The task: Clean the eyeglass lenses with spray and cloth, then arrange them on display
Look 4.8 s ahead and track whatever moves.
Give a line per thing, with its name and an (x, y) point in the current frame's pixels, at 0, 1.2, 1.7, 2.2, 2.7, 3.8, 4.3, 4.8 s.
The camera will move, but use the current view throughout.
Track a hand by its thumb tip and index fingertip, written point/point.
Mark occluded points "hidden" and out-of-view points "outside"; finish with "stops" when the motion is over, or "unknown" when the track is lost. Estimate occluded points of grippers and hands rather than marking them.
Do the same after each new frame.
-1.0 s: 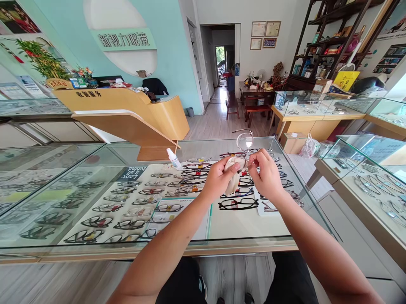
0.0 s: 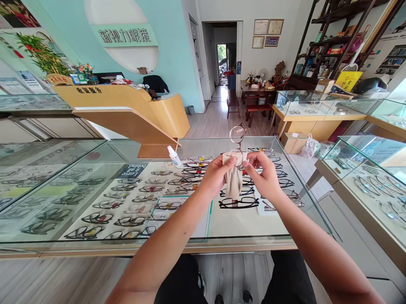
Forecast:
round brown-rimmed eyeglasses: (238, 145) (235, 144) (241, 149) (247, 154) (248, 155) (245, 155) (245, 158) (238, 155)
left hand: (237, 158)/(237, 158) (235, 158)/(235, 158) (237, 162)/(238, 163) (245, 166)/(243, 166) (247, 169)/(244, 169) (249, 168)/(246, 169) (240, 163)/(245, 168) (226, 150)/(237, 155)
right hand: (245, 163)/(246, 163) (241, 165)/(241, 168) (245, 165)/(245, 170) (253, 156)/(246, 157) (251, 159)/(247, 159) (247, 160)/(238, 162) (248, 159)/(240, 162) (244, 165)/(239, 168)

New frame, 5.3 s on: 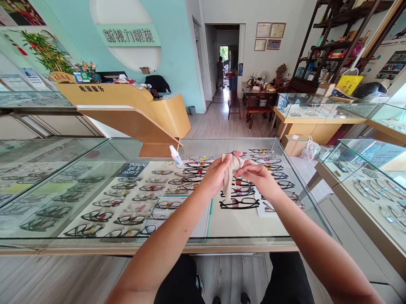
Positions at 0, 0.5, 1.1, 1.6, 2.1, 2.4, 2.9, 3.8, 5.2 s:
beige cleaning cloth: (229, 174) (230, 174) (231, 170) (232, 177) (229, 183) (232, 181) (226, 182) (226, 181) (223, 164)
left hand: (232, 153)/(241, 155) (235, 157)/(241, 157) (242, 165)/(240, 164) (235, 160)/(239, 164) (236, 158)/(234, 170) (235, 160)/(240, 165) (235, 157)/(236, 166) (231, 155)/(235, 161) (211, 144)/(219, 137)
right hand: (238, 171)/(236, 177) (240, 171)/(233, 175) (240, 170)/(237, 179) (244, 166)/(241, 177) (237, 173)/(232, 183) (242, 169)/(239, 179) (236, 174)/(229, 185) (236, 175)/(231, 184) (233, 179)/(233, 184)

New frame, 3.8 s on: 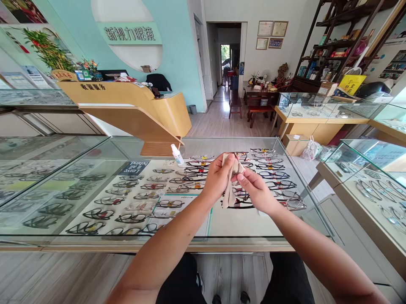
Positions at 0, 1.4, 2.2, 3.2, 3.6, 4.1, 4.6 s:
round brown-rimmed eyeglasses: (236, 165) (237, 163) (244, 169) (245, 86) (249, 83) (254, 82) (255, 76)
beige cleaning cloth: (229, 181) (225, 164) (202, 161) (185, 108) (185, 111) (191, 113) (192, 115)
left hand: (234, 154)/(238, 160) (213, 143)/(222, 136) (250, 176)/(244, 152) (236, 110)/(197, 69) (234, 113)/(200, 67) (234, 111)/(207, 68) (237, 110)/(200, 52)
right hand: (239, 174)/(233, 184) (235, 179)/(235, 184) (254, 168)/(251, 181) (264, 114)/(290, 69) (270, 111)/(300, 61) (276, 109)/(306, 63) (274, 108)/(304, 60)

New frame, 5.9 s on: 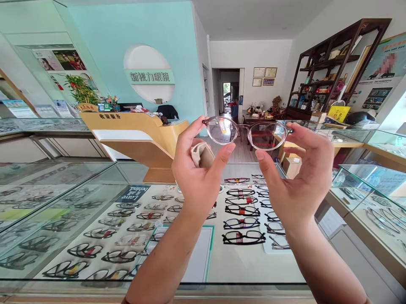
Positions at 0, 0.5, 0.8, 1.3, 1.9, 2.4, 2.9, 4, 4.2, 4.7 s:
round brown-rimmed eyeglasses: (245, 133) (248, 133) (251, 134) (250, 135) (250, 135) (248, 136) (246, 137) (245, 140) stops
beige cleaning cloth: (202, 155) (206, 156) (209, 155) (208, 155) (207, 156) (208, 161) stops
left hand: (234, 146)/(205, 120) (238, 147)/(210, 124) (241, 148)/(216, 128) (240, 147)/(214, 129) (240, 148)/(213, 128) (244, 154)/(210, 129) (243, 153)/(210, 129) (240, 150)/(208, 124) (240, 152)/(207, 124) (244, 150)/(210, 125)
right hand: (261, 154)/(290, 124) (265, 156)/(295, 125) (266, 157)/(298, 125) (267, 155)/(289, 131) (266, 155)/(288, 131) (264, 155)/(277, 132) (261, 154)/(275, 138) (296, 147)/(292, 140) (295, 142)/(290, 138) (294, 142)/(288, 140)

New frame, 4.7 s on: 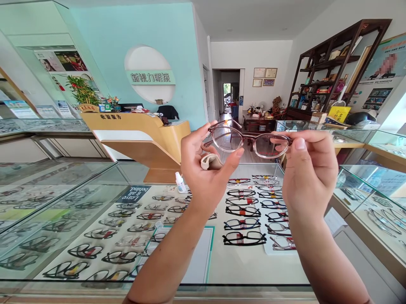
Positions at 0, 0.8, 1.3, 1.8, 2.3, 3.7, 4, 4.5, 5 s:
round brown-rimmed eyeglasses: (249, 141) (244, 146) (243, 150) (243, 167) (185, 221) (176, 248) (209, 234) stops
beige cleaning cloth: (210, 161) (209, 168) (228, 188) (226, 206) (142, 282) (150, 283) (150, 284) (160, 285) (224, 188)
thin pinkish-framed eyeglasses: hidden hidden hidden hidden hidden hidden hidden (221, 176) (232, 171)
left hand: (245, 151)/(211, 126) (250, 157)/(204, 138) (229, 139)/(228, 146) (246, 149)/(241, 165) (150, 228)/(143, 234) (157, 238)/(147, 246) (157, 239)/(148, 247) (180, 229)/(171, 240) (239, 181)/(234, 176)
right hand: (296, 142)/(290, 140) (282, 140)/(277, 145) (259, 157)/(255, 134) (245, 169)/(244, 155) (207, 209)/(211, 204) (193, 232)/(199, 226) (191, 235)/(198, 228) (227, 191)/(223, 185) (238, 193)/(235, 175)

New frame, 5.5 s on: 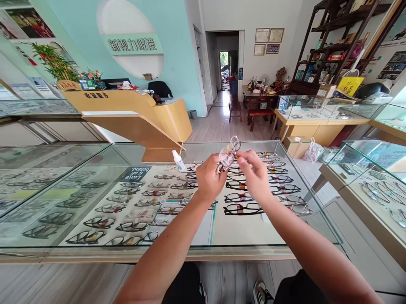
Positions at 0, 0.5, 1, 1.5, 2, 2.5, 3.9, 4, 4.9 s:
beige cleaning cloth: (219, 168) (223, 169) (221, 166) (218, 160) (204, 171) (228, 170) (192, 179) (192, 178) (217, 179)
thin pinkish-framed eyeglasses: (230, 153) (240, 155) (241, 155) (243, 154) (245, 152) (249, 148) (264, 139) (264, 139) (257, 143)
small white spray bottle: (179, 161) (179, 161) (179, 161) (179, 161) (179, 161) (179, 161) (177, 157) (177, 157) (213, 156)
left hand: (229, 162)/(229, 158) (226, 161)/(234, 156) (240, 161)/(236, 162) (231, 157)/(229, 157) (208, 141)/(203, 152) (238, 166)/(244, 157) (188, 151)/(182, 152) (188, 152)/(184, 153) (212, 140)/(215, 152)
right hand: (239, 160)/(233, 157) (242, 154)/(239, 159) (243, 156)/(243, 161) (246, 155)/(245, 161) (248, 154)/(248, 159) (253, 147)/(249, 154) (266, 140)/(262, 141) (266, 140)/(262, 142) (261, 144)/(260, 149)

